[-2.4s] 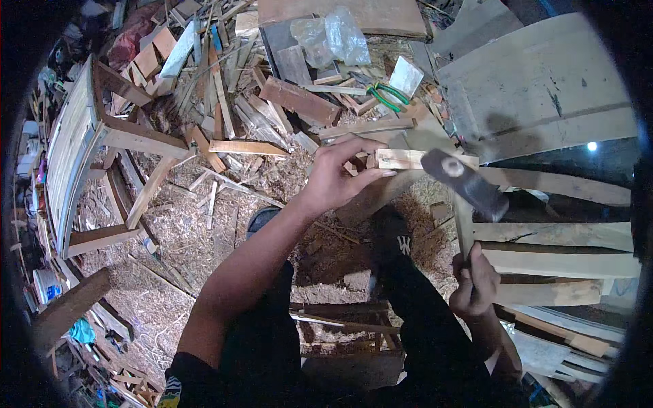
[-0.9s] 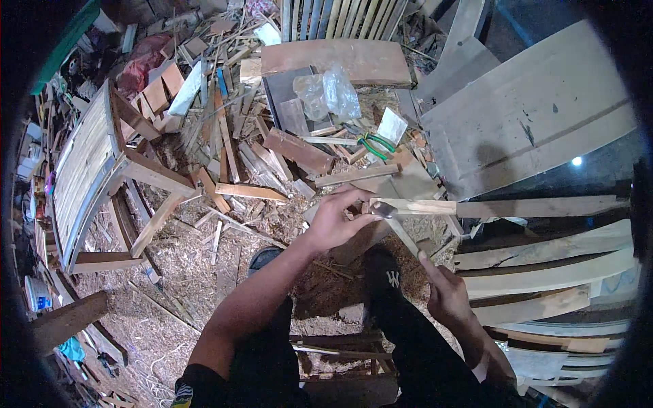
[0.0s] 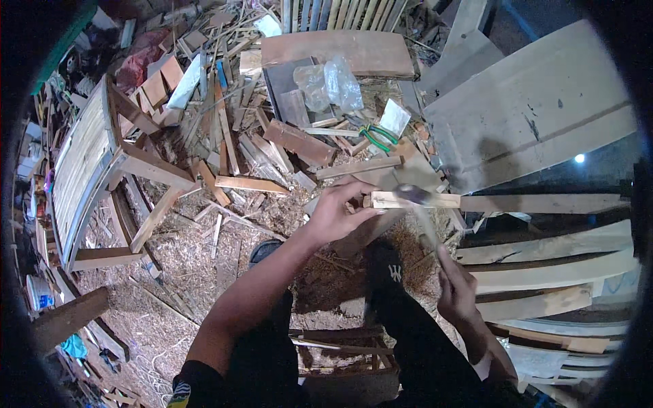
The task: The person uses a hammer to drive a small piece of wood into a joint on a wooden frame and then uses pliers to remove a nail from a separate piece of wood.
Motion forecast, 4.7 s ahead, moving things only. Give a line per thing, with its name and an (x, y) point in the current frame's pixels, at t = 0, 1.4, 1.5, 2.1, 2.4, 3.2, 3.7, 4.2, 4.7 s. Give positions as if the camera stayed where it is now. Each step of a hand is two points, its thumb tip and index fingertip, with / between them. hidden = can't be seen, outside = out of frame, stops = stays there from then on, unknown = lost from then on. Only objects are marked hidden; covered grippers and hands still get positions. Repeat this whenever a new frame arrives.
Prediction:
hammer with wooden handle: (425, 222) (462, 239) (412, 225) (419, 226) (448, 224) (470, 235) (442, 228) (423, 225) (431, 224)
L-shaped wooden frame: (413, 202) (408, 194) (416, 200) (420, 202) (405, 196) (413, 193) (403, 200) (434, 201) (439, 193)
right hand: (448, 269)/(443, 242) (457, 275)/(459, 255) (446, 268)/(435, 244) (445, 269)/(437, 243) (454, 269)/(451, 243) (461, 276)/(465, 255) (458, 271)/(457, 247) (447, 268)/(439, 244) (450, 269)/(444, 244)

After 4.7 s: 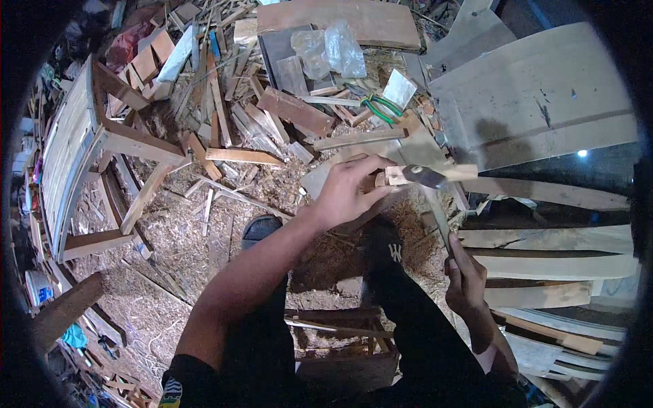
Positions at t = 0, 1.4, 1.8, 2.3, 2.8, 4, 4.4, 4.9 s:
hammer with wooden handle: (436, 206) (509, 232) (423, 217) (441, 213) (467, 226) (521, 246) (444, 216) (456, 215)
L-shaped wooden frame: (447, 173) (432, 184) (430, 182) (438, 182) (432, 184) (440, 188) (415, 191) (418, 188)
left hand: (391, 187)/(393, 161) (400, 197)/(401, 174) (395, 196)/(395, 173) (395, 198)/(397, 173) (394, 196)/(396, 173) (402, 200)/(407, 175) (400, 201)/(399, 177) (401, 199)/(401, 175)
right hand: (454, 256)/(450, 228) (484, 273)/(492, 244) (457, 265)/(445, 240) (475, 262)/(478, 233) (470, 268)/(467, 241) (485, 283)/(496, 264) (459, 266)/(457, 244) (470, 267)/(465, 244)

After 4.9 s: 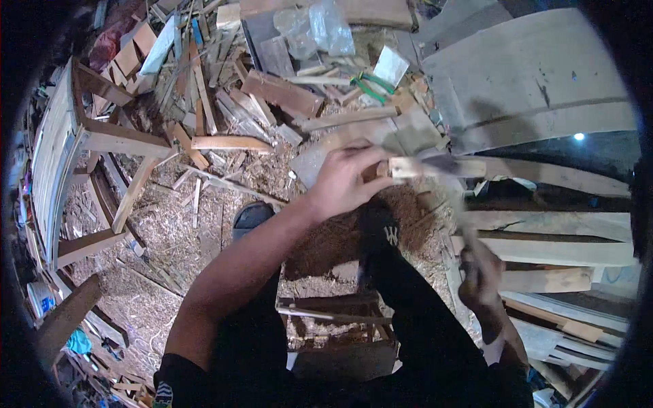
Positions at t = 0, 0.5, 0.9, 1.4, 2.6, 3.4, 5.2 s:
hammer with wooden handle: (454, 196) (481, 198) (433, 188) (441, 176) (399, 116) (381, 111) (381, 111)
L-shaped wooden frame: (413, 167) (424, 167) (432, 171) (421, 156) (314, 124) (307, 125) (252, 152)
left hand: (395, 179)/(394, 153) (394, 182)/(393, 157) (394, 176)/(393, 150) (389, 171)/(390, 146) (283, 125)/(289, 129) (286, 128)/(291, 114) (247, 157)/(241, 146)
right hand: (471, 251)/(465, 227) (472, 250)/(470, 222) (459, 241)/(455, 218) (465, 236)/(457, 209) (399, 147)/(399, 138) (366, 119)/(360, 115) (353, 133)/(353, 118)

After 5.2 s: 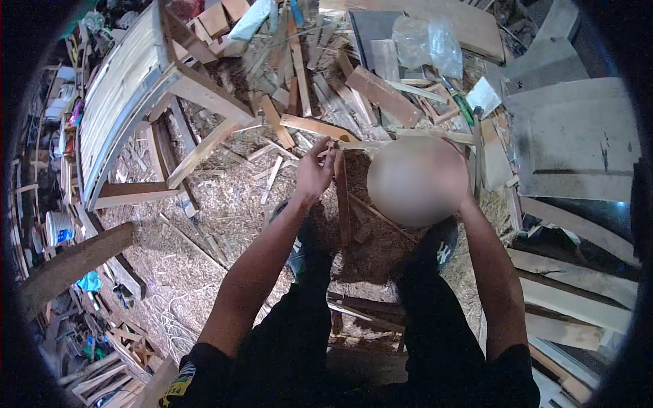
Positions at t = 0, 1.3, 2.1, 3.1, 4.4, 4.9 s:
narrow wooden stick: (300, 69) (300, 69) (362, 110) (385, 175) (383, 177) (361, 197)
left hand: (334, 147)/(328, 135) (252, 137)/(257, 134) (282, 128)/(292, 126) (345, 154)/(340, 143) (339, 164)/(333, 154) (336, 146)/(332, 141)
right hand: (437, 151)/(440, 136) (301, 112)/(318, 109) (400, 147)/(399, 134) (431, 196)/(431, 190) (433, 185)/(435, 180) (460, 163)/(463, 177)

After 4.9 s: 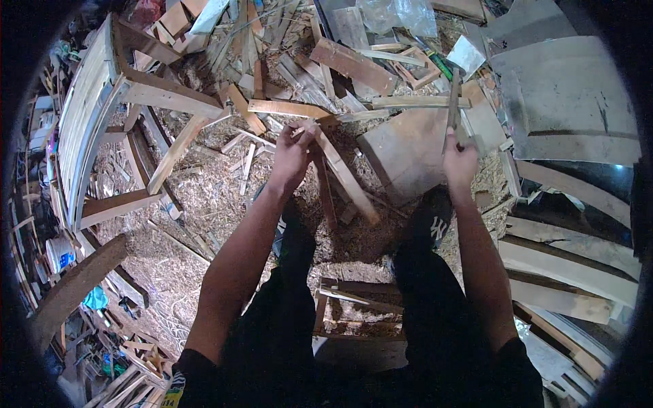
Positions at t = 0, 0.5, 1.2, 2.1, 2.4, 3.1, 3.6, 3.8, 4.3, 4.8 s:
hammer with wooden handle: (453, 104) (453, 104) (452, 126) (465, 135) (468, 144) (452, 164) (416, 144) (416, 134) (411, 125) (406, 129)
narrow wooden stick: (345, 175) (310, 174) (341, 131) (342, 136) (347, 134) (403, 134) (374, 118) stops
left hand: (311, 124)/(307, 120) (322, 115)/(329, 122) (349, 133)/(344, 116) (362, 140)/(360, 146) (360, 136)/(347, 119) (397, 143)/(406, 117) (372, 129)/(371, 108) stops
right hand: (449, 130)/(454, 144) (446, 128)/(446, 133) (452, 151)/(442, 147) (445, 160)/(447, 165) (443, 167)/(446, 174) (450, 214)/(449, 208) (431, 190)/(430, 189) (433, 178)/(434, 159) (431, 175)/(427, 152) (432, 176)/(425, 154)

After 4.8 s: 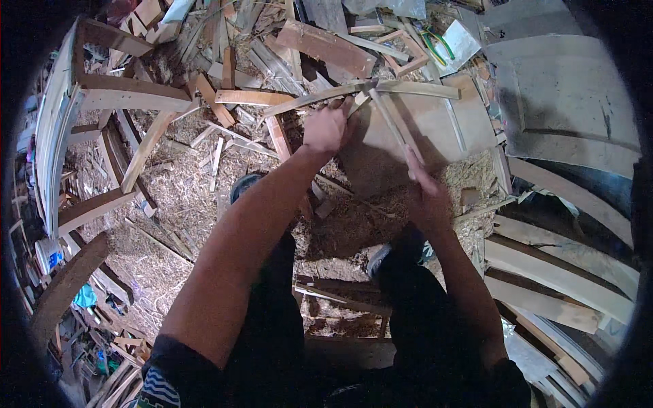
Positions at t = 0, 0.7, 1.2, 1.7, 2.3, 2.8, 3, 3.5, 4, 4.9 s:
hammer with wooden handle: (388, 120) (397, 109) (396, 117) (403, 95) (407, 95) (396, 111) (386, 119) (411, 100) (402, 101) (403, 114)
right hand: (416, 173)/(410, 148) (424, 169)/(419, 143) (424, 171)/(423, 143) (424, 167)/(421, 138) (426, 165)/(429, 135) (417, 167)/(416, 140) (420, 169)/(415, 142) (430, 169)/(429, 140) (420, 169)/(419, 140) (432, 169)/(430, 141)

